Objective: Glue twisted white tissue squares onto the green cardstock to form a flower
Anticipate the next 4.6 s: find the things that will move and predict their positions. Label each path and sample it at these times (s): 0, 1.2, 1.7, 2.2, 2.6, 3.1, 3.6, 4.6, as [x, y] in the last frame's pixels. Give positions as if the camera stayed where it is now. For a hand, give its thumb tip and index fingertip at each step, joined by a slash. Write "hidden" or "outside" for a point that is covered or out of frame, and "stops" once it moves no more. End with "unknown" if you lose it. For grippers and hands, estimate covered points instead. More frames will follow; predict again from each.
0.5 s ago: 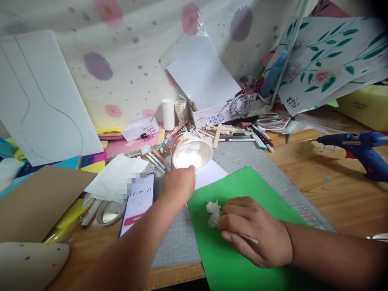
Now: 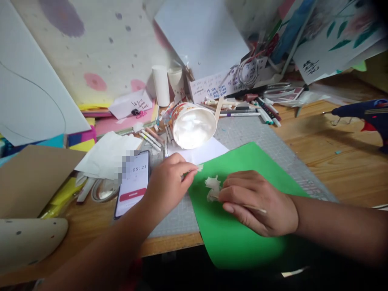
pointed wooden craft stick: [240, 204] [237, 200] [243, 192] [197, 162] [194, 160] [197, 169] [193, 171] [184, 171]
small white tissue square: [199, 168] [209, 186] [211, 190] [211, 193] [213, 189] hidden hidden hidden
left hand: [192, 169]/[197, 170] [202, 199]/[202, 202] [205, 194]/[210, 202] [204, 201]/[208, 206] [204, 208]/[212, 203] [209, 211]/[216, 204] [211, 213]/[214, 203] [190, 196]/[207, 198]
right hand: [225, 207]/[223, 212] [226, 203]/[219, 207] [231, 193]/[226, 200] [184, 171]/[200, 180] [182, 171]/[198, 178] [186, 178]/[202, 183] [183, 179]/[199, 183] [173, 180]/[192, 178]

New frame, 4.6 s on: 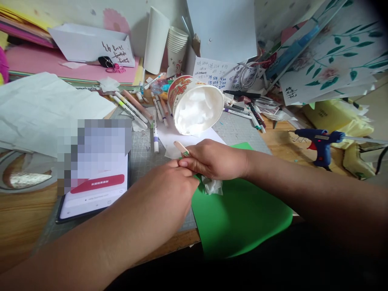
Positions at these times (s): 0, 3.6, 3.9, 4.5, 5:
pointed wooden craft stick: [189, 157] [263, 165] [266, 164] [238, 177] [222, 170]
right hand: [173, 166]/[195, 166] [263, 150]/[250, 167] [269, 147]/[256, 166] [231, 182]/[224, 188] [217, 175]/[216, 183]

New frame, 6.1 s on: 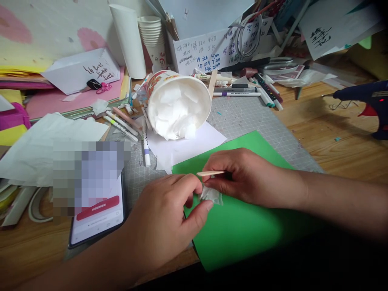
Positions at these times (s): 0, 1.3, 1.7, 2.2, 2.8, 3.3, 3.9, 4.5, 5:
pointed wooden craft stick: [210, 173] [220, 157] [223, 156] [222, 157] [221, 163] [253, 137] [248, 153] [242, 160] [239, 158]
small white tissue square: hidden hidden hidden hidden hidden hidden [214, 187] [205, 181] [206, 181]
left hand: [199, 195]/[196, 203] [208, 213]/[217, 212] [209, 214]/[215, 216] [208, 213]/[212, 217] [208, 209]/[216, 209] [203, 203]/[213, 197] [203, 192]/[207, 199] [195, 179]/[199, 193] [194, 180]/[199, 195]
right hand: [208, 183]/[208, 189] [199, 161]/[218, 185] [204, 168]/[218, 184] [203, 167]/[221, 182] [203, 174]/[217, 186] [239, 126]/[240, 146] [230, 166]/[234, 183] [225, 168]/[231, 184] [222, 165]/[226, 180]

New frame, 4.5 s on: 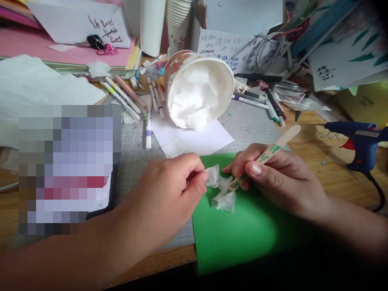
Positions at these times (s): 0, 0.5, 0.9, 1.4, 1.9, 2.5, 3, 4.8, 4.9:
pointed wooden craft stick: [262, 159] [255, 158] [257, 149] [261, 155] stops
blue hot glue gun: [360, 139] [360, 139] [360, 139] [360, 139] outside [325, 221] [309, 214] [356, 190] [383, 176]
small white tissue square: [212, 175] [213, 176] [212, 172] [207, 167] [222, 177] [225, 176] [220, 167] [218, 166] [215, 167]
small white tissue square: hidden hidden hidden hidden hidden hidden hidden [238, 189] [255, 176]
left hand: [202, 172]/[202, 188] [200, 173]/[203, 190] [204, 173]/[199, 188] [207, 163]/[194, 183] [214, 175]/[206, 191] [218, 169]/[214, 186] [216, 163]/[208, 181] stops
right hand: [245, 163]/[245, 182] [238, 161]/[236, 178] [249, 143]/[245, 159] [327, 145]/[341, 163] [370, 128]/[357, 135] [293, 223]/[303, 230] [288, 212]/[302, 226] [292, 195]/[301, 196] [308, 196]/[313, 174]

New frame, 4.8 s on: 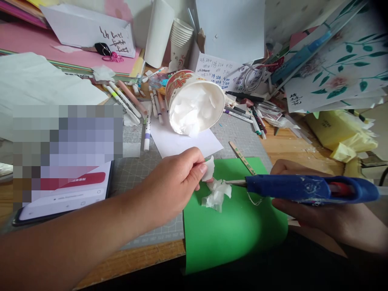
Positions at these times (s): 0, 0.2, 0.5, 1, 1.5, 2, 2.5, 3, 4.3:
pointed wooden craft stick: [244, 161] [244, 161] [244, 161] [244, 161] [242, 159] [228, 141] [216, 154] [213, 153] [233, 146]
blue hot glue gun: [309, 189] [326, 179] [333, 146] [323, 154] stops
small white tissue square: [209, 168] [207, 169] [203, 168] [206, 165] [208, 183] [208, 192] [209, 192] hidden hidden
small white tissue square: [224, 188] [239, 178] [287, 123] hidden hidden hidden hidden hidden hidden
left hand: [205, 165]/[199, 180] [205, 165]/[199, 179] [202, 163]/[194, 179] [204, 164]/[195, 178] [196, 183]/[199, 195] [200, 186]/[205, 195] [200, 187]/[203, 196] [198, 192]/[203, 205] [206, 205]/[201, 219]
right hand: [267, 195]/[273, 195] [279, 196]/[283, 178] [315, 146]/[316, 152] unknown

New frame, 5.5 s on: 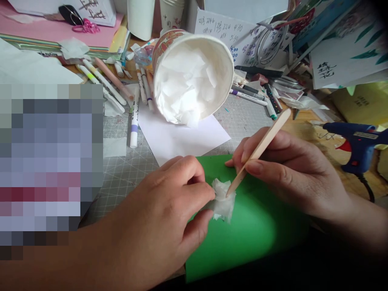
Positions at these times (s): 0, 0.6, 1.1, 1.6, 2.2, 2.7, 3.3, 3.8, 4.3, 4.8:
pointed wooden craft stick: [258, 153] [251, 150] [252, 153] [263, 130] [202, 114] [225, 163] [253, 141] [233, 165] [252, 153] [238, 162]
small white tissue square: [192, 117] [192, 117] [192, 117] [192, 117] [192, 116] [214, 196] [217, 204] [216, 208] [218, 205] hidden
left hand: [203, 202]/[210, 210] [204, 207]/[214, 222] [206, 212]/[209, 231] [199, 201]/[207, 217] [194, 192]/[206, 203] [196, 191]/[205, 195] [201, 192]/[206, 210] [198, 194]/[213, 204] [192, 193]/[216, 203] [192, 193]/[208, 205]
right hand: [244, 163]/[245, 164] [235, 166]/[239, 167] [236, 170]/[236, 170] [251, 131]/[253, 133] [201, 127]/[197, 130] [220, 188]/[217, 194] [236, 126]/[228, 161] [201, 189]/[220, 198] [219, 167]/[233, 187] [207, 177]/[218, 191]

